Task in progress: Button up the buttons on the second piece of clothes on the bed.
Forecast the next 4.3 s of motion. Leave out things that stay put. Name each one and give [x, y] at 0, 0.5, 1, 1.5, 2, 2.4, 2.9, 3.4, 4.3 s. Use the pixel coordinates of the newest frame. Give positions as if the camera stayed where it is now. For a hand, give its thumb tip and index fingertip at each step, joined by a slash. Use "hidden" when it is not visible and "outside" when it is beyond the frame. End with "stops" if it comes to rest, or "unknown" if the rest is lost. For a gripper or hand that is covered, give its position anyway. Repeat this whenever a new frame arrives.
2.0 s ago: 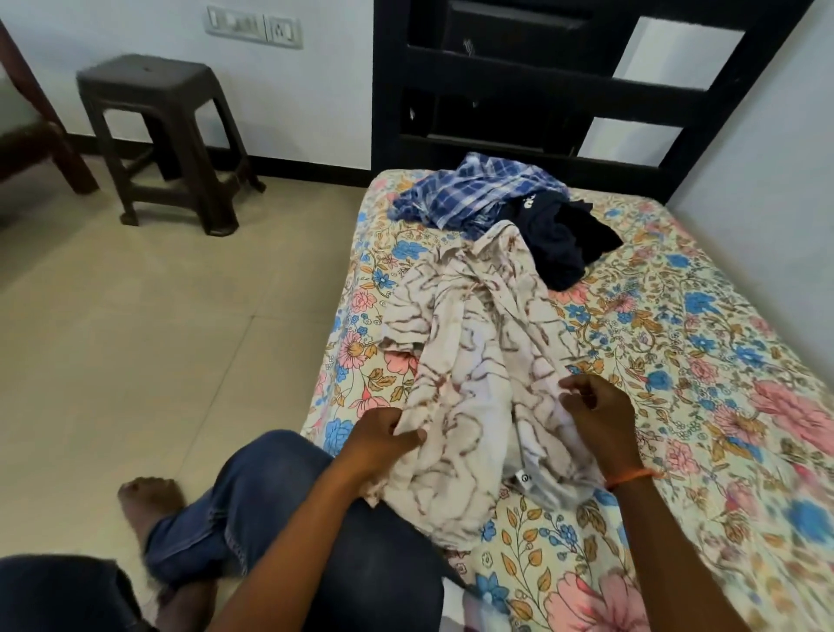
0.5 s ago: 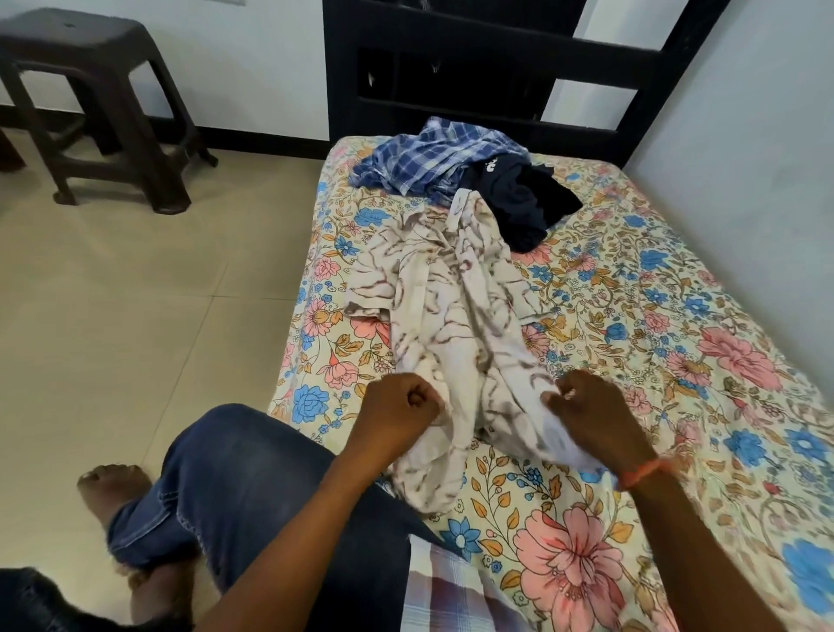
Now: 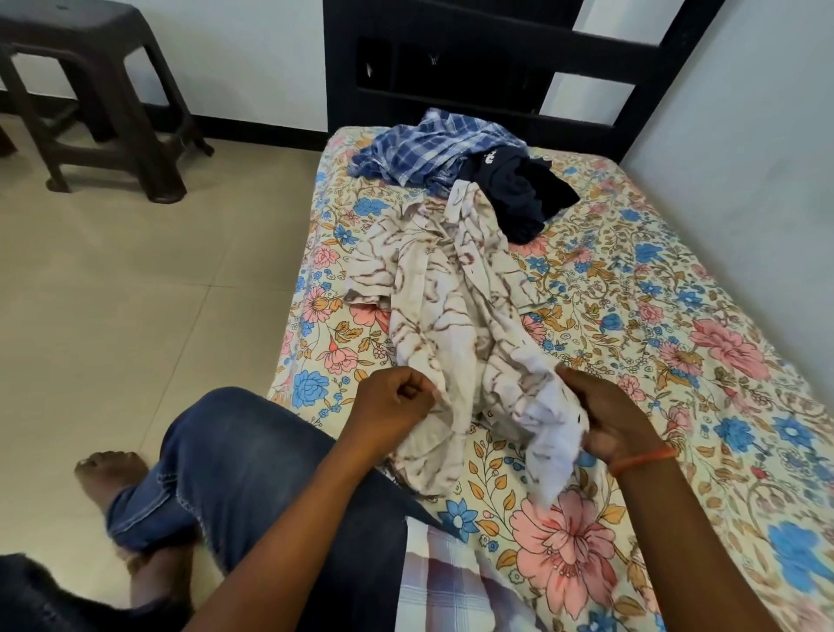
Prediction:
left hand: [429, 396]/[433, 396] [425, 397]/[426, 400] [436, 394]/[438, 396] [451, 393]/[454, 393] [443, 387]/[449, 392] [443, 389]/[449, 393] [447, 393]/[451, 390] [438, 386]/[446, 398] [434, 389]/[441, 409]
right hand: [550, 373]/[526, 373] [499, 370]/[518, 352] [525, 393]/[523, 408] [464, 395]/[468, 390] [455, 398]/[445, 397] [449, 402]/[450, 405] [450, 403]/[452, 406] [440, 404]/[453, 386] [441, 402]/[444, 398]

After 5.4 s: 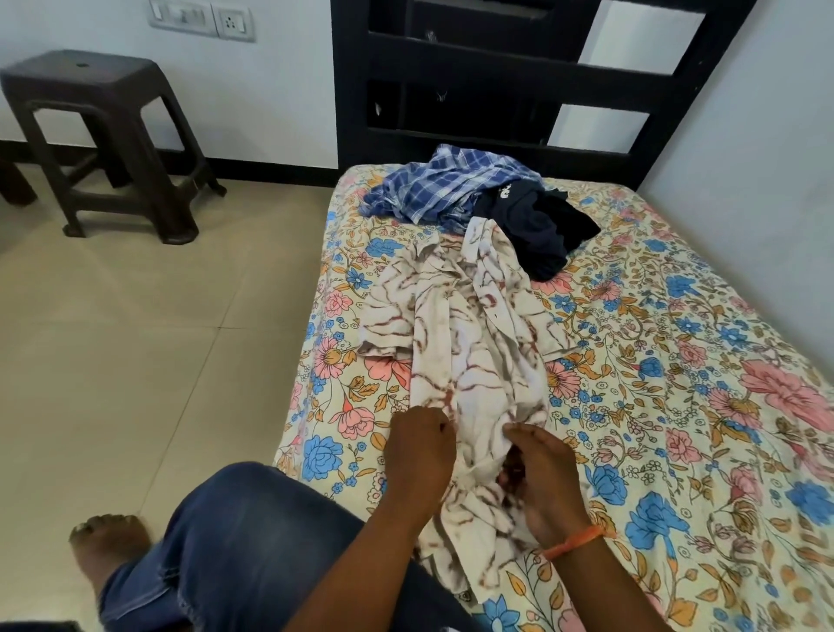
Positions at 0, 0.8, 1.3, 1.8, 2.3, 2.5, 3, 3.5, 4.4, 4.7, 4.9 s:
white shirt with brown pattern: [474, 378] [475, 403] [478, 402] [476, 401] [476, 401] [476, 402] [474, 400] [477, 400] [476, 387] stops
left hand: [445, 424]/[444, 449] [465, 438]/[472, 447] [469, 442]/[475, 453] [462, 442]/[474, 454] [458, 443]/[472, 460] [469, 446]/[474, 457] [461, 441]/[471, 458] [463, 439]/[469, 447] [472, 449]/[467, 422] [467, 378]/[467, 388] [449, 400]/[457, 413]
right hand: [502, 432]/[497, 435] [483, 443]/[480, 445] [487, 444]/[482, 449] [474, 451]/[465, 450] [471, 459]/[470, 453] [465, 458]/[467, 455] [464, 459]/[468, 454] [469, 449]/[470, 451] [469, 411]/[480, 413] [494, 413]/[495, 402] [506, 411]/[505, 406]

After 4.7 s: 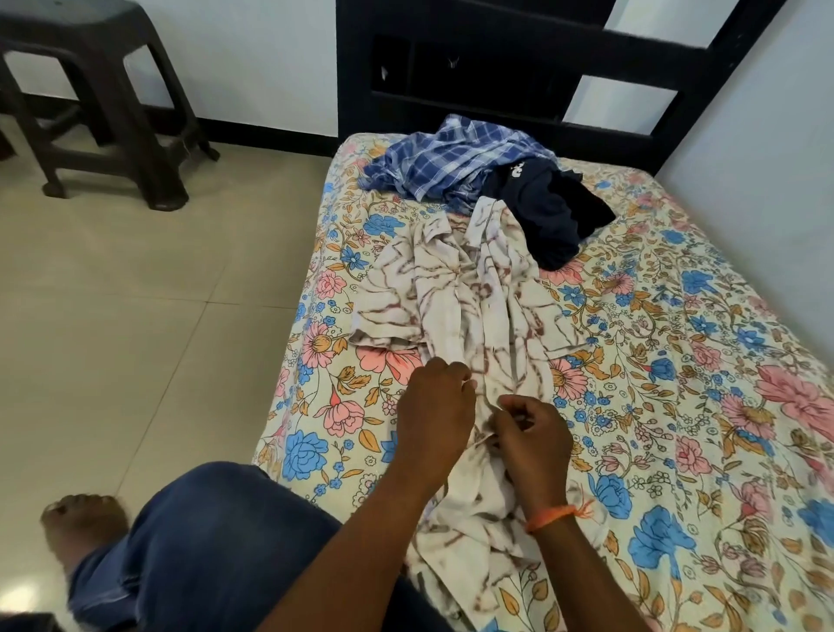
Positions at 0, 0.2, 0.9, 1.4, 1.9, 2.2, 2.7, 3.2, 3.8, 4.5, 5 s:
left hand: [468, 375]/[467, 385] [447, 397]/[455, 411] [457, 407]/[468, 415] [455, 410]/[469, 424] [451, 410]/[463, 415] [456, 409]/[465, 421] [452, 401]/[462, 417] [448, 402]/[456, 419] [453, 401]/[458, 422] [460, 411]/[460, 419] [470, 432]/[457, 425]
right hand: [495, 413]/[496, 402] [508, 411]/[507, 406] [478, 411]/[473, 409] [473, 423]/[468, 418] [463, 430]/[463, 416] [460, 432]/[460, 415] [472, 419]/[465, 413] [460, 416]/[463, 406] [463, 419]/[462, 414] [479, 411]/[480, 407] [474, 376]/[480, 363]

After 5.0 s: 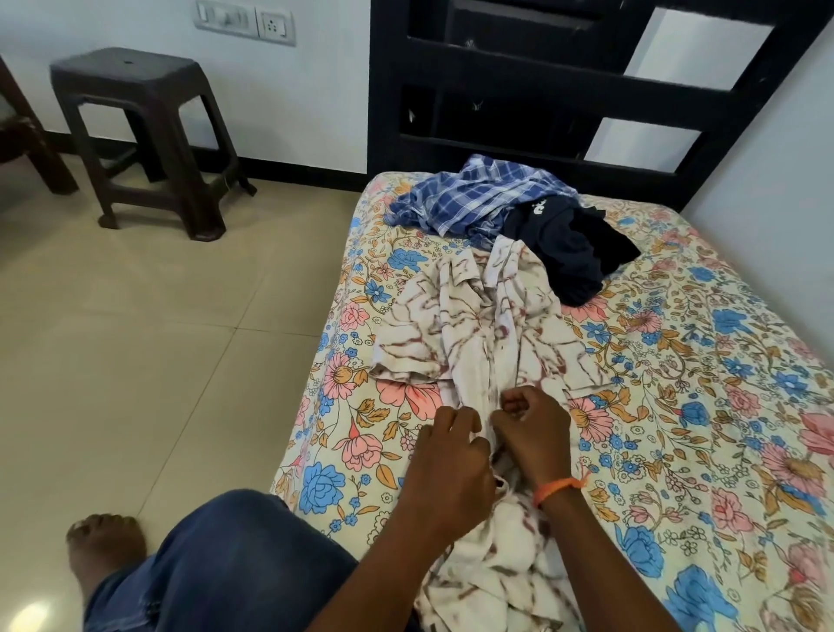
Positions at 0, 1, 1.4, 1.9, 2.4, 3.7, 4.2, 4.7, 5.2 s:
left hand: [488, 473]/[475, 464] [479, 403]/[489, 418] [467, 421]/[483, 436] [468, 423]/[482, 435] [474, 422]/[482, 438] [472, 419]/[471, 445] [486, 419]/[488, 394] [474, 366]/[473, 371] [476, 382]/[481, 397]
right hand: [493, 413]/[499, 401] [500, 413]/[493, 412] [489, 431]/[484, 425] [488, 438]/[485, 428] [481, 432]/[484, 431] [505, 422]/[509, 414] [482, 380]/[501, 371] [496, 378]/[510, 370] [527, 379]/[522, 382]

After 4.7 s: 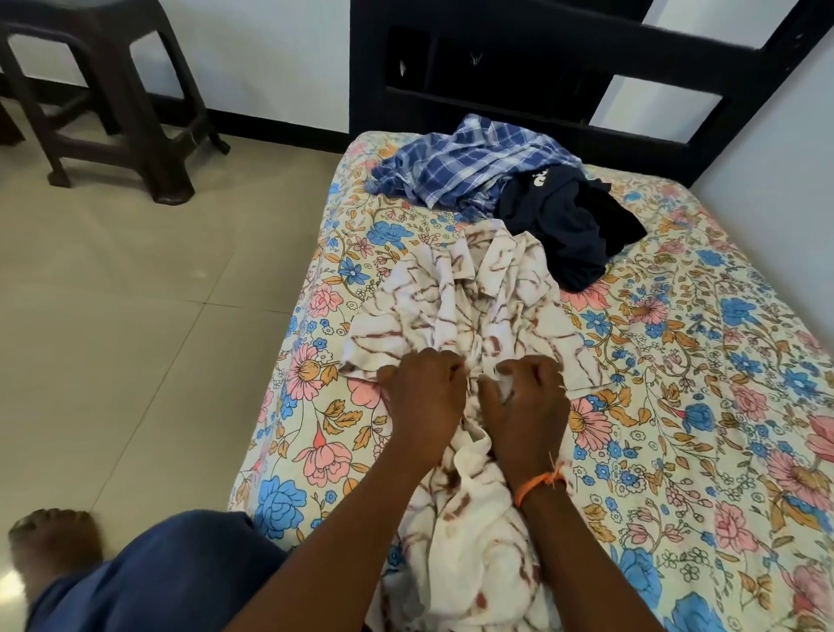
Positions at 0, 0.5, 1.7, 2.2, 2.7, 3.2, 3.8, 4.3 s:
white shirt with brown pattern: [473, 407] [486, 414] [477, 444] [473, 442] stops
left hand: [461, 363]/[460, 368] [462, 383]/[467, 400] [467, 419]/[473, 438] [455, 424]/[464, 437] [457, 423]/[469, 438] [452, 411]/[461, 440] [461, 407]/[462, 437] [460, 410]/[465, 432]
right hand: [485, 376]/[501, 368] [520, 381]/[514, 384] [492, 436]/[479, 427] [476, 432]/[479, 426] [471, 432]/[475, 426] [471, 427]/[474, 427] [472, 429]/[475, 422] [480, 428]/[476, 422]

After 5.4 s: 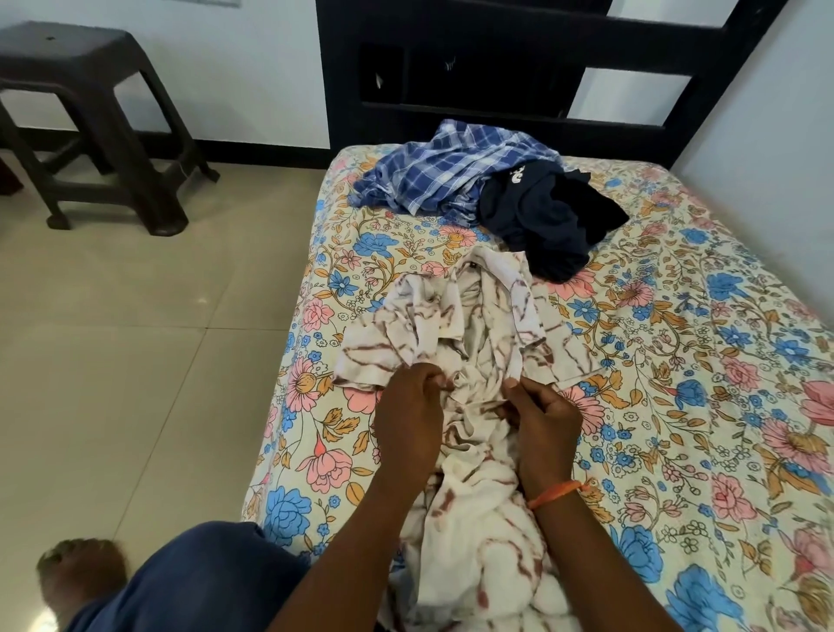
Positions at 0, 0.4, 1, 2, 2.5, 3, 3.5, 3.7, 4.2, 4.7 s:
white shirt with brown pattern: [473, 422] [482, 424] [490, 426] [480, 426] [479, 430] [472, 431] [475, 430] [473, 428] [479, 406] [479, 406]
left hand: [433, 376]/[445, 376] [463, 367]/[464, 384] [460, 389]/[466, 395] [464, 394]/[469, 401] [467, 396]/[474, 407] [461, 387]/[468, 402] [463, 386]/[465, 403] [457, 389]/[456, 382] [410, 397]/[415, 413] [255, 255]/[260, 281]
right hand: [509, 385]/[512, 379] [516, 383]/[513, 383] [514, 381]/[507, 388] [483, 400]/[472, 411] [471, 400]/[470, 403] [469, 400]/[471, 405] [479, 395]/[475, 404] [482, 394]/[479, 399] [441, 400]/[440, 399] [378, 333]/[362, 320]

